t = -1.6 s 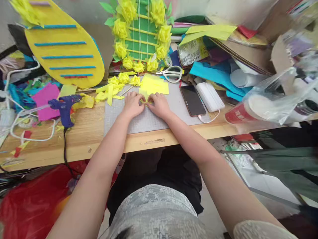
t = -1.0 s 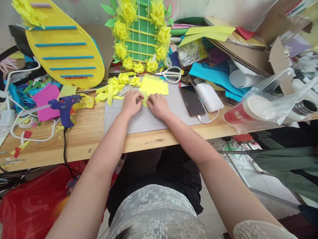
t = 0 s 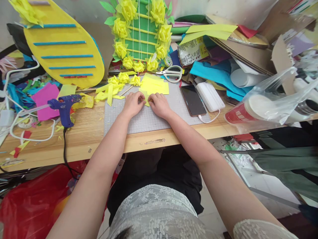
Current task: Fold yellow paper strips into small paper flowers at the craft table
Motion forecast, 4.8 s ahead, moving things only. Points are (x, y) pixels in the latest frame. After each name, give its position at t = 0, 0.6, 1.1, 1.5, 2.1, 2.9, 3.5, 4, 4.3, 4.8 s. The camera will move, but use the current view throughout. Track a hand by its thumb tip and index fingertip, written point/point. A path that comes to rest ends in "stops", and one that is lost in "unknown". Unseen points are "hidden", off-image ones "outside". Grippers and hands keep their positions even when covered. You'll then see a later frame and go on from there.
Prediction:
small yellow tissue paper piece: (147, 100) (146, 99) (145, 99) (145, 99) (145, 99) (144, 98) (138, 90) (146, 98) stops
left hand: (144, 102)/(144, 100) (144, 101)/(145, 102) (148, 105)/(145, 102) (148, 106)/(145, 102) (144, 103)/(145, 102) (138, 101)/(140, 93) (138, 98)/(136, 85) (147, 101)/(145, 86) (138, 101)/(138, 86) (141, 102)/(143, 100)
right hand: (150, 101)/(148, 101) (150, 101)/(148, 101) (150, 101)/(148, 101) (150, 101)/(148, 101) (147, 105)/(147, 101) (162, 92)/(160, 90) (159, 95)/(157, 89) (152, 99)/(147, 98) (156, 98)/(150, 95) (151, 100)/(148, 104)

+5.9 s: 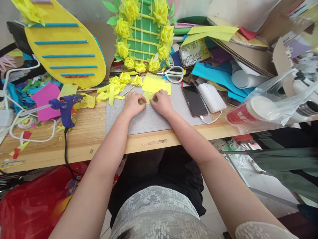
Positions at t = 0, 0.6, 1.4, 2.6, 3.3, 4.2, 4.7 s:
right hand: (151, 100)/(152, 101) (151, 100)/(151, 100) (158, 99)/(152, 97) (152, 102)/(147, 100) stops

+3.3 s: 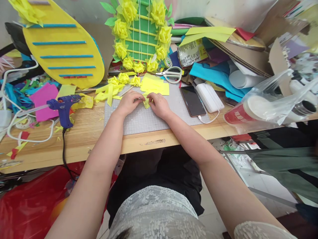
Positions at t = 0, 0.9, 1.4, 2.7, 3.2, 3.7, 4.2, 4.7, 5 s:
left hand: (142, 101)/(145, 101) (140, 101)/(143, 99) (144, 103)/(143, 103) (143, 104)/(145, 100) (147, 104)/(146, 100) (144, 104)/(145, 98) (146, 104)/(145, 104) (148, 107)/(146, 105) (148, 107)/(146, 104)

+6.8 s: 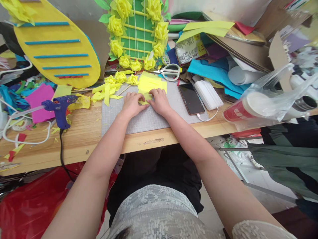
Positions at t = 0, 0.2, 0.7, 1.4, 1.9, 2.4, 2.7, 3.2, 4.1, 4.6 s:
left hand: (148, 106)/(144, 103) (148, 106)/(144, 102) (148, 105)/(144, 103) (149, 105)/(144, 103) (146, 104)/(144, 103) (141, 102)/(144, 102) (130, 100)/(139, 97) (136, 98)/(140, 96) (134, 101)/(139, 95) (137, 100)/(140, 97)
right hand: (149, 100)/(148, 95) (150, 97)/(150, 93) (147, 100)/(149, 99) (149, 98)/(150, 95) (148, 101)/(146, 99) (145, 105)/(145, 101) (145, 105)/(146, 102) (147, 104)/(143, 102) (154, 99)/(147, 95) (153, 100)/(149, 94)

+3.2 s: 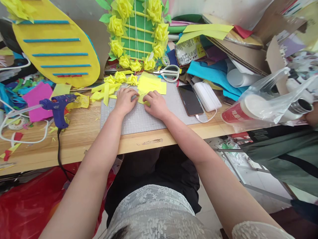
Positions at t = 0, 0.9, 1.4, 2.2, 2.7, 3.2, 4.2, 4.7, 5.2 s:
left hand: (136, 98)/(139, 97) (134, 101)/(139, 96) (137, 100)/(140, 97) (140, 99)/(139, 93) (140, 99)/(138, 93) (140, 99)/(141, 97) (140, 99)/(146, 101) (146, 99)/(145, 99) (137, 98)/(141, 92)
right hand: (146, 104)/(143, 103) (153, 100)/(146, 95) (153, 100)/(149, 94) (149, 97)/(148, 95) (150, 98)/(147, 95) stops

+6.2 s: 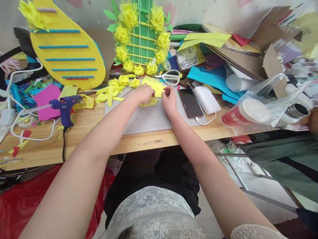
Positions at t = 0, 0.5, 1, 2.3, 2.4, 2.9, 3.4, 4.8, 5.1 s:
small yellow tissue paper piece: (149, 101) (141, 92) (140, 96) (143, 100) stops
left hand: (146, 100)/(154, 100) (138, 88)/(138, 86) (138, 96)/(138, 93) (138, 104)/(137, 96) (138, 104)/(136, 95) (139, 103)/(135, 92) (139, 103)/(138, 97) (139, 104)/(137, 96) (137, 97)/(137, 97)
right hand: (165, 93)/(163, 90) (160, 88)/(160, 89) (149, 100)/(144, 97) (150, 103)/(148, 98) (150, 102)/(149, 97) (151, 101)/(149, 98) (150, 101)/(148, 101) (152, 102)/(151, 97) (151, 98)/(150, 97)

